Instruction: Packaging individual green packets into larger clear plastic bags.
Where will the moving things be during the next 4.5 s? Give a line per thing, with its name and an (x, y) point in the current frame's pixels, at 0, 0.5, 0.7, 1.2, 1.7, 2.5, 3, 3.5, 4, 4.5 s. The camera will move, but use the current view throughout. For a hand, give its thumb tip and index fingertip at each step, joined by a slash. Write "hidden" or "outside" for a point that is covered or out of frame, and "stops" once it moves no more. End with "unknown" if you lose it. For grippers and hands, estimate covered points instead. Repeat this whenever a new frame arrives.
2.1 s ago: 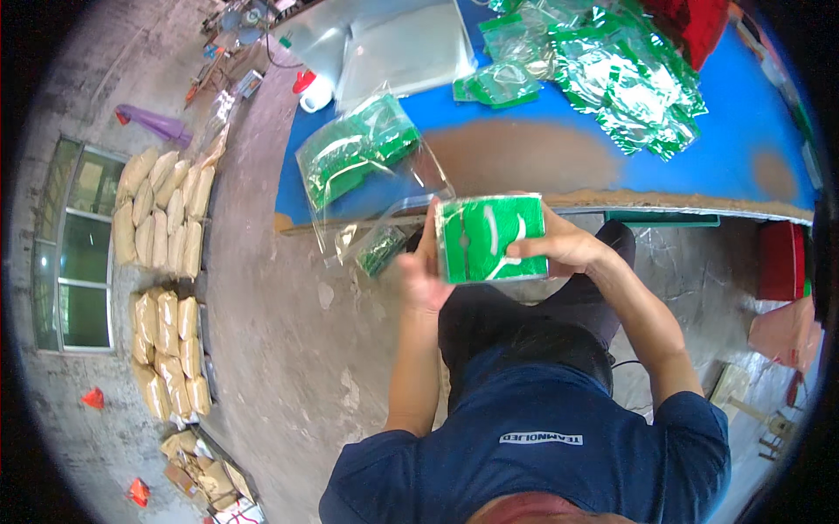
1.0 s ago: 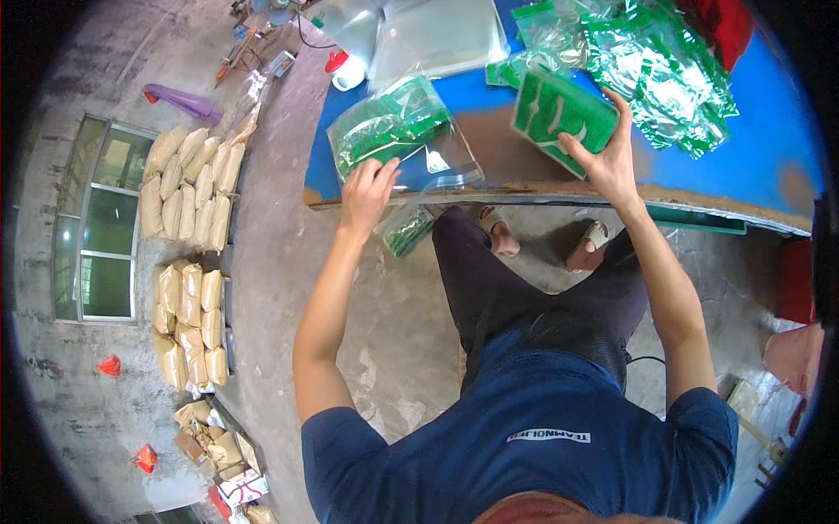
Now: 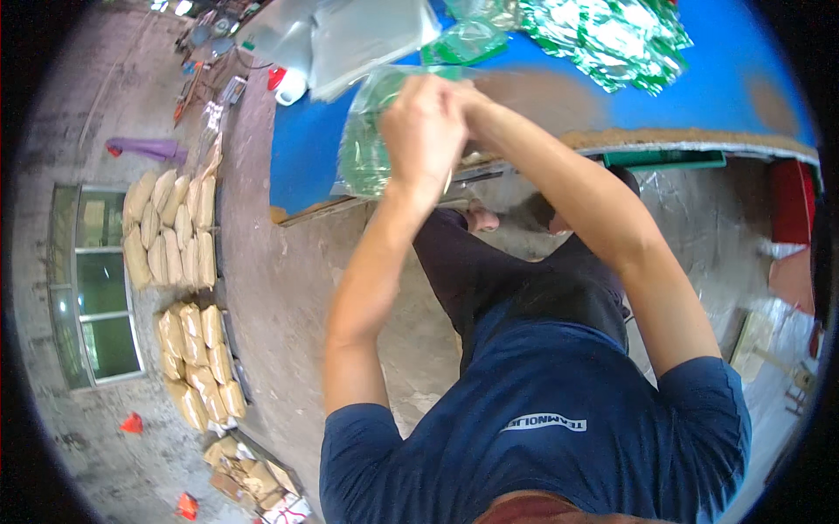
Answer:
stack of green packets: (387, 105) (403, 125) (405, 122) (422, 119) (426, 114) hidden hidden hidden hidden hidden
large clear plastic bag of green packets: (374, 141) (395, 144) (404, 141) (429, 131) (436, 125) (458, 130) (462, 127) (474, 118) (472, 114) (471, 109)
left hand: (456, 94)/(444, 91) (345, 122)/(359, 110) (339, 123)/(368, 110) (339, 110)/(386, 97) (341, 123)/(373, 109) (427, 156)/(397, 94) (446, 126)/(445, 82) (426, 125)/(377, 109) (443, 120)/(415, 73) (438, 123)/(406, 73)
right hand: (407, 88)/(406, 97) (391, 92)/(433, 102) (393, 95)/(427, 104) (419, 91)/(466, 77) (455, 117)/(474, 92) (457, 103)/(463, 110) (445, 196)/(436, 183) (513, 96)/(516, 85) (481, 66)/(495, 87) (503, 87)/(508, 105)

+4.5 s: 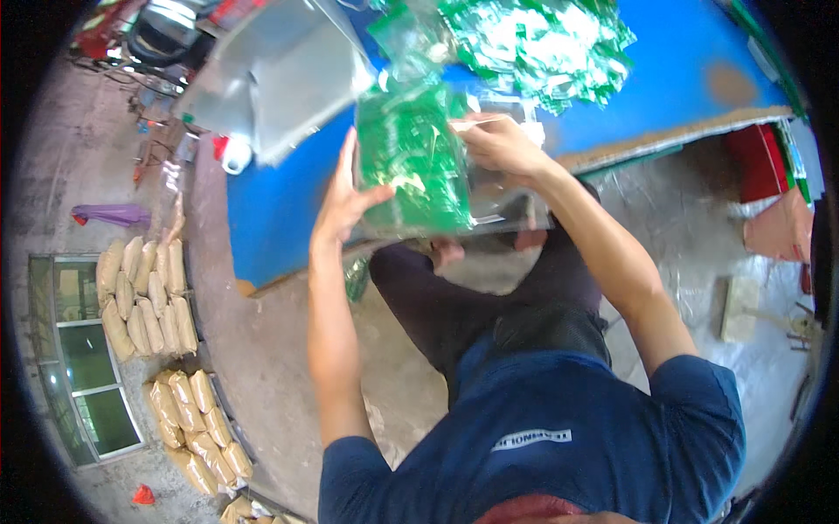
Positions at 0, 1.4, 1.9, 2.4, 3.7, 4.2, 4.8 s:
large clear plastic bag of green packets: (422, 160) (412, 161) (412, 166) (423, 159) (364, 112) (391, 127) (416, 195)
thin adhesive backing strip: hidden (406, 270) (591, 195) hidden hidden hidden hidden
left hand: (392, 179)/(353, 126) (402, 282)/(389, 278) (361, 155)/(330, 132) (325, 210)/(324, 200) (219, 145)/(234, 134) (253, 153)/(278, 151) (348, 240)/(360, 255)
right hand: (452, 128)/(460, 146) (422, 281)/(423, 271) (654, 197)/(654, 199) (555, 178)/(539, 162) outside (451, 13)/(456, 30) (489, 155)/(518, 167)

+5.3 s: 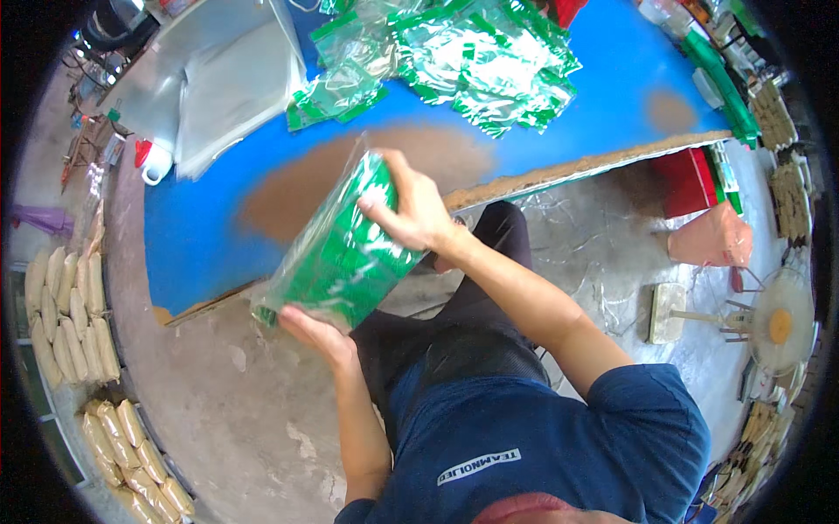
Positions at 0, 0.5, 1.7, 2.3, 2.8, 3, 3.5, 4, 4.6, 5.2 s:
large clear plastic bag of green packets: (343, 249) (307, 358) (264, 348) stops
bunch of clear packets with green tops: hidden hidden hidden (367, 235) (345, 238) (356, 260) (346, 246) (364, 248) (368, 255) (319, 269)
left hand: (284, 309)/(275, 297) (282, 388)/(297, 369) (408, 248)/(422, 243) (394, 244)/(391, 231) (364, 266)/(363, 255) (375, 283)/(369, 267) (369, 267)/(370, 255) (378, 276)/(372, 257) (384, 279)/(377, 257) (342, 299)/(334, 270)
right hand: (361, 202)/(378, 152) (475, 38)/(502, 8) (417, 223)/(415, 167) (430, 220)/(402, 205) (386, 179)/(367, 147) (393, 217)/(374, 192) (391, 236)/(370, 221) (393, 215)/(381, 193) (422, 219)/(412, 187) (385, 186)/(392, 181)

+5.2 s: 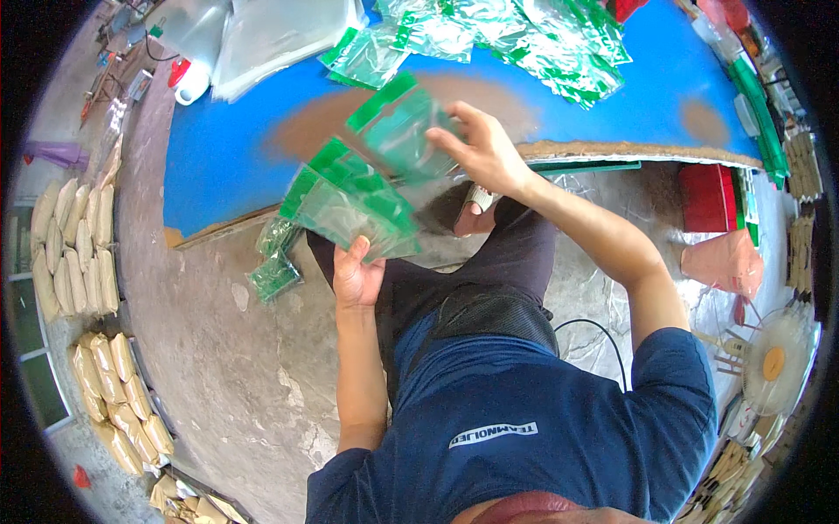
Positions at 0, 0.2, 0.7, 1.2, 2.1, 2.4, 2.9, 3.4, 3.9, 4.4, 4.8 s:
bunch of clear packets with green tops: (347, 203) (379, 184) (341, 201) (332, 210) (354, 193) (378, 206) (346, 205) (335, 221) (358, 223) (328, 208) (329, 224)
left hand: (367, 236)/(362, 207) (385, 212)/(380, 191) (360, 234)/(352, 205) (351, 229)/(346, 205) (362, 225)/(364, 200) (381, 237)/(374, 210) (359, 235)/(358, 207) (345, 254)/(339, 221) (365, 256)/(365, 224) (332, 246)/(342, 207) (336, 251)/(329, 215)
right hand: (433, 127)/(438, 125) (378, 108)/(385, 97) (370, 100)/(371, 57) (352, 121)/(340, 107) (389, 149)/(378, 135) (424, 11)/outside (414, 133)/(405, 92) (374, 174)/(373, 122) (383, 109)/(399, 63) (359, 181)/(374, 207) (381, 186)/(378, 163)

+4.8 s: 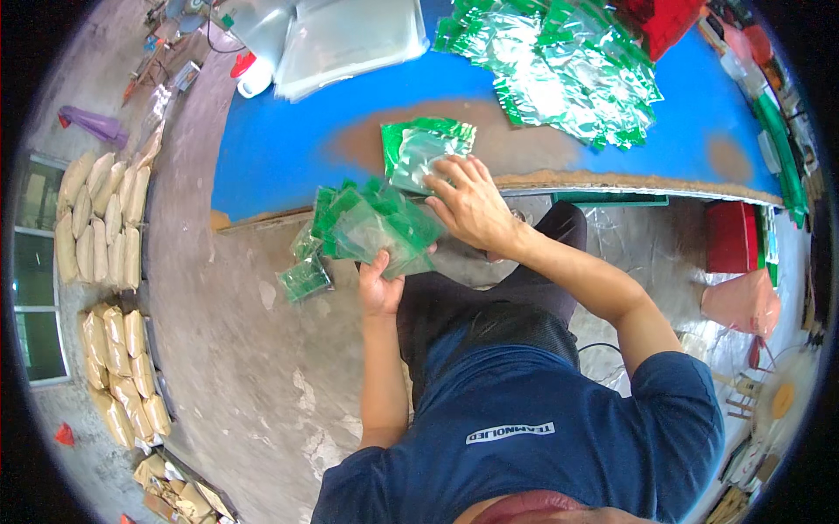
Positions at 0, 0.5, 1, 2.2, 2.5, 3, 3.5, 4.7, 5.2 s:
bunch of clear packets with green tops: (378, 227) (352, 222) (373, 232) (407, 207) (414, 202) (407, 207) (419, 206) (410, 215) (405, 221)
left hand: (382, 252)/(378, 218) (362, 262)/(354, 236) (371, 272)/(357, 219) (412, 237)/(411, 213) (415, 240)/(413, 215) (403, 246)/(403, 221) (419, 245)/(418, 218) (409, 250)/(413, 224) (406, 257)/(414, 228)
right hand: (432, 196)/(430, 174) (413, 194)/(394, 158) (467, 178)/(462, 178) (485, 186)/(491, 161) (508, 115)/(530, 96) (482, 143)/(499, 119) (549, 94)/(575, 74) (492, 110)/(509, 87) (435, 137)/(453, 117)

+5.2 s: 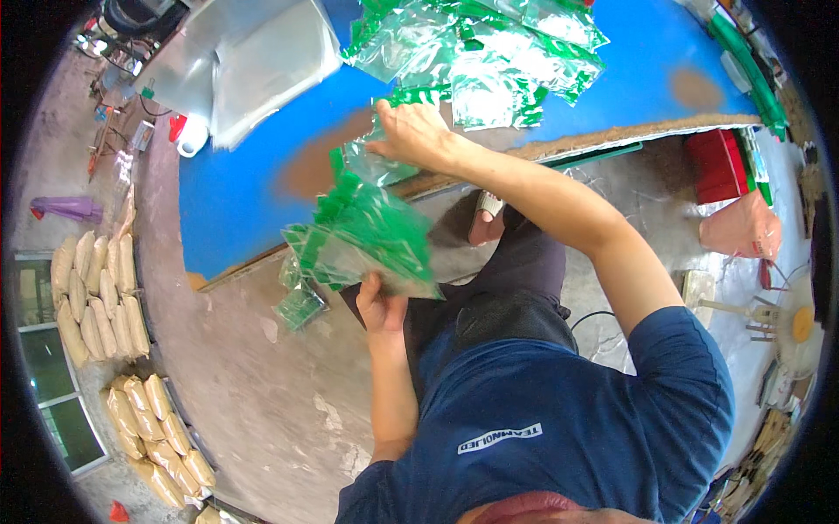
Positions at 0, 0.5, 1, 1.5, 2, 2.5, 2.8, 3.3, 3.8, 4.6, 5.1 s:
bunch of clear packets with green tops: (364, 240) (364, 235) (360, 235) (302, 156) (308, 141) (335, 144) (345, 136) (324, 144) (337, 136) (330, 141) (338, 142)
left hand: (372, 276)/(375, 244) (369, 263)/(365, 238) (364, 272)/(361, 239) (336, 193)/(310, 160) (353, 174)/(328, 144) (363, 184)/(338, 151) (367, 178)/(331, 142) (353, 177)/(320, 145) (364, 176)/(318, 138) (362, 184)/(315, 141) (359, 160)/(303, 128)
right hand: (375, 148)/(389, 122) (389, 200)/(375, 177) (400, 185)/(408, 182) (358, 191)/(343, 75) (342, 175)/(327, 100) (393, 156)/(398, 151) (371, 86)/(381, 80) (357, 184)/(355, 120) (387, 133)/(397, 127) (361, 187)/(348, 112) (358, 182)/(357, 102)

